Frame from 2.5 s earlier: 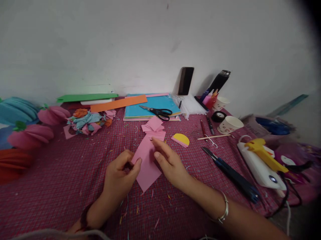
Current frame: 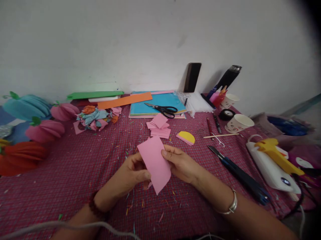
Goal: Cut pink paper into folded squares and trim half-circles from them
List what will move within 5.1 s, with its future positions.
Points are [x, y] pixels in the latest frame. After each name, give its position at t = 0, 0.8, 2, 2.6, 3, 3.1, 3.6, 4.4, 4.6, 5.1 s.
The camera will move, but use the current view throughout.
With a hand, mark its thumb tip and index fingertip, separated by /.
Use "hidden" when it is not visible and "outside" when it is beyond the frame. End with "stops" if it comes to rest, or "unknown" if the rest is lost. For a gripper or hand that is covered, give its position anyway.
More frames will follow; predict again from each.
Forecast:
pink paper sheet: [155, 164] [151, 156] [150, 153] [152, 162] [159, 121] hidden hidden hidden hidden hidden
pink paper sheet: hidden [134, 141] [146, 145] [146, 145] [146, 145] [146, 145] [146, 148] [148, 158] [151, 158] [145, 151]
left hand: [152, 172]/[156, 163] [139, 151]/[140, 145] [144, 155]/[146, 159] [148, 158]/[145, 165] [138, 148]/[140, 147] [140, 154]/[141, 148] [145, 159]/[145, 145] [141, 152]/[142, 156] [145, 156]/[144, 162] [141, 150]/[135, 159]
right hand: [161, 152]/[154, 152] [156, 155]/[155, 151] [157, 154]/[159, 145] [155, 160]/[158, 160] [163, 118]/[155, 110] [156, 125]/[151, 115] [157, 146]/[147, 140] [160, 155]/[146, 152] [153, 160]/[148, 157] [157, 143]/[149, 142]

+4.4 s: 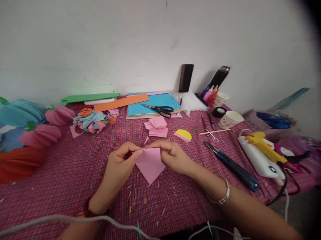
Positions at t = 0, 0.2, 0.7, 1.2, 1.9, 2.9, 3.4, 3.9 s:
pink paper sheet: [149, 155] [152, 155] [147, 148] hidden hidden hidden hidden hidden
pink paper sheet: [150, 171] [150, 171] [150, 171] [150, 171] [150, 163] [152, 150] [152, 155] [157, 154]
left hand: [142, 150]/[143, 154] [146, 154]/[145, 160] [141, 148]/[137, 157] [139, 158]/[143, 148] [142, 150]/[141, 148] [148, 154]/[149, 157] [149, 155]/[150, 155] [144, 153]/[143, 159]
right hand: [160, 153]/[147, 150] [154, 157]/[149, 155] [156, 141]/[149, 140] [153, 135]/[150, 123] [153, 153]/[149, 144] [152, 159]/[148, 143] [153, 155]/[154, 158] [155, 153]/[152, 149]

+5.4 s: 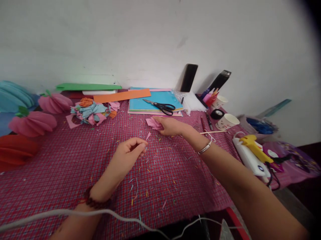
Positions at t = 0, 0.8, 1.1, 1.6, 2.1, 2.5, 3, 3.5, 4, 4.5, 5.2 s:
stack of folded pink papers: [154, 123] [145, 146] [148, 145] [154, 142] [155, 145] [156, 145] [157, 142] [157, 148] [154, 142] [155, 143] [155, 148]
left hand: [146, 144]/[147, 147] [140, 135]/[149, 137] [146, 142]/[150, 139] [153, 149]/[153, 145] [146, 154]/[150, 144] [147, 147]/[144, 150] [151, 150]/[147, 137] [152, 151]/[152, 134] [153, 149]/[148, 127] [154, 150]/[148, 128] [152, 151]/[151, 129]
right hand: [161, 132]/[150, 119] [158, 144]/[142, 141] [160, 154]/[147, 140] [159, 144]/[161, 141] [162, 149]/[157, 138] [162, 147]/[160, 136] [164, 145]/[162, 135] [163, 149]/[159, 136] [164, 139]/[162, 129] [169, 134]/[164, 129] [162, 137]/[157, 133]

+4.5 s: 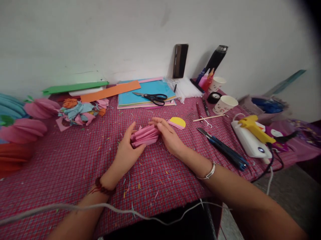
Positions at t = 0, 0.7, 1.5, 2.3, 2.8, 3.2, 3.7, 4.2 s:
stack of folded pink papers: [145, 136] [145, 141] [142, 138] [141, 147] [145, 151] [143, 145] [142, 139] [142, 140]
left hand: [144, 143]/[135, 122] [142, 145]/[138, 123] [138, 137]/[139, 129] [153, 152]/[154, 153] unknown
right hand: [157, 126]/[151, 121] [148, 129]/[143, 127] [146, 137]/[150, 138] [142, 151]/[137, 136] [149, 137]/[141, 162] [147, 136]/[139, 147] [148, 140]/[149, 141] [151, 143]/[145, 134]

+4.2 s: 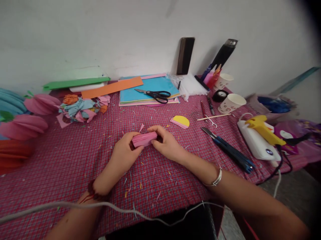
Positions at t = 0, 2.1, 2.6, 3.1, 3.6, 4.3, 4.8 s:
stack of folded pink papers: [144, 139] hidden [148, 142] [151, 140] [150, 140] [155, 135] [150, 141]
right hand: [153, 142]/[148, 133] [171, 149]/[168, 151] [151, 146]/[152, 144] [159, 143]/[155, 130] [158, 144]/[153, 124] [157, 138]/[156, 136] [151, 145]/[153, 144]

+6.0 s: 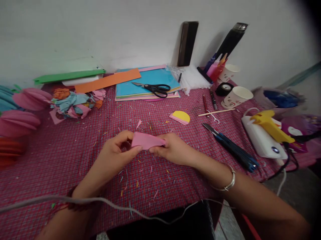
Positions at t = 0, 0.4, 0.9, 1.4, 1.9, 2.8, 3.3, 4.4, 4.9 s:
stack of folded pink papers: [147, 141] [146, 140] [146, 139] [145, 136] [143, 146] [150, 155] [153, 162] [152, 155] [145, 141]
left hand: [142, 146]/[142, 145] [141, 144]/[140, 145] [141, 139]/[141, 140] [145, 143]/[144, 138] [141, 147]/[141, 150] [140, 159]/[139, 163] [143, 164]/[145, 168] [146, 161]/[154, 149] [132, 147]/[130, 147]
right hand: [150, 150]/[156, 155] [155, 139]/[154, 141] [153, 141]/[155, 142] [147, 143]/[153, 144] [150, 146]/[152, 147] [157, 149]/[157, 152] [158, 155]/[160, 156] [152, 152]/[154, 153] [155, 134]/[159, 137]

